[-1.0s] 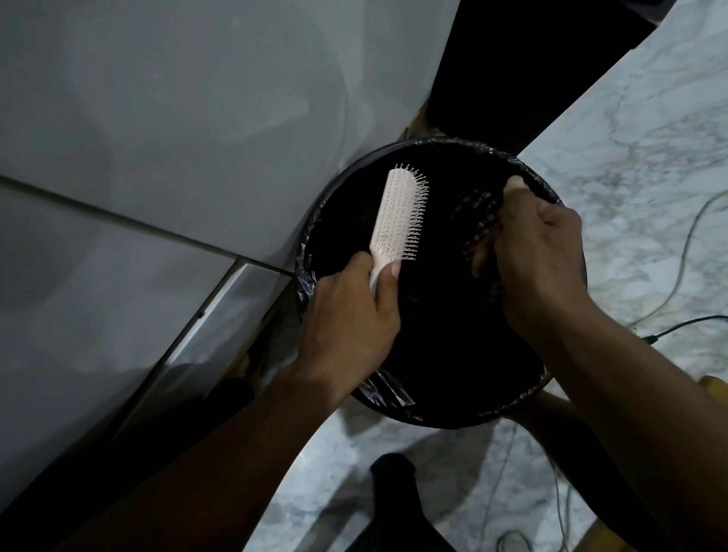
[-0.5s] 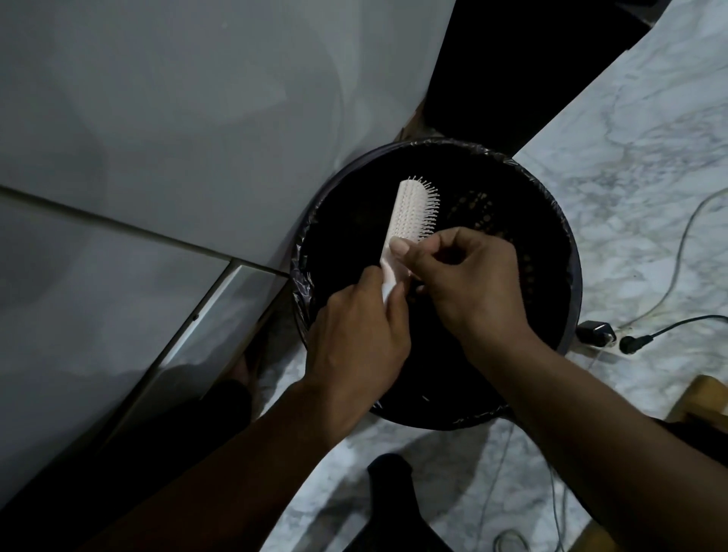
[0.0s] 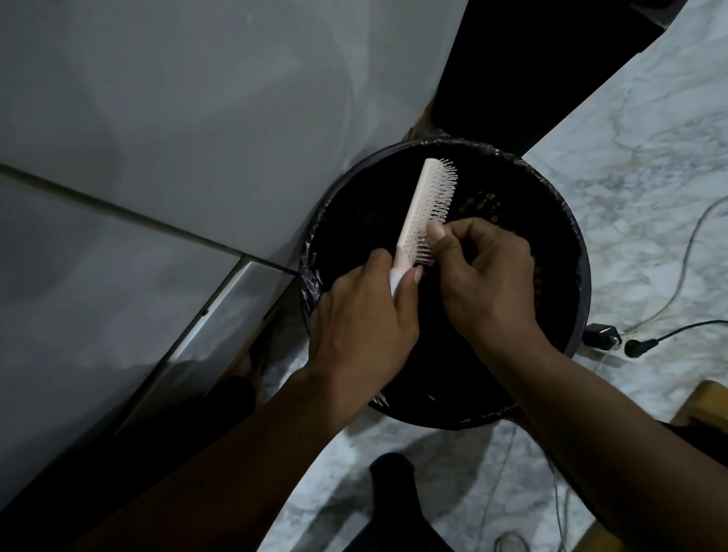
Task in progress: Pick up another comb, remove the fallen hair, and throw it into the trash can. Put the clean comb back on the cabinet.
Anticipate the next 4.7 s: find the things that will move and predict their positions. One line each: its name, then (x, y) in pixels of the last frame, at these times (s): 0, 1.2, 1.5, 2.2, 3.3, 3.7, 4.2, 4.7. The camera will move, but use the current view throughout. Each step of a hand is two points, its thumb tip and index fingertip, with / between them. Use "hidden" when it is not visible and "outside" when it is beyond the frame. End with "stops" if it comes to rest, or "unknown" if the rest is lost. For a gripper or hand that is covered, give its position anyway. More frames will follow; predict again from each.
pale pink hairbrush: (403, 263) (394, 265) (395, 274) (415, 240) hidden hidden hidden hidden
left hand: (422, 263)/(399, 280) (405, 257)/(388, 295) (417, 272)/(390, 297) (475, 230)/(396, 242) unknown
right hand: (436, 216)/(430, 247) (477, 202)/(461, 231) (474, 224)/(484, 218) (504, 171)/(509, 126) unknown

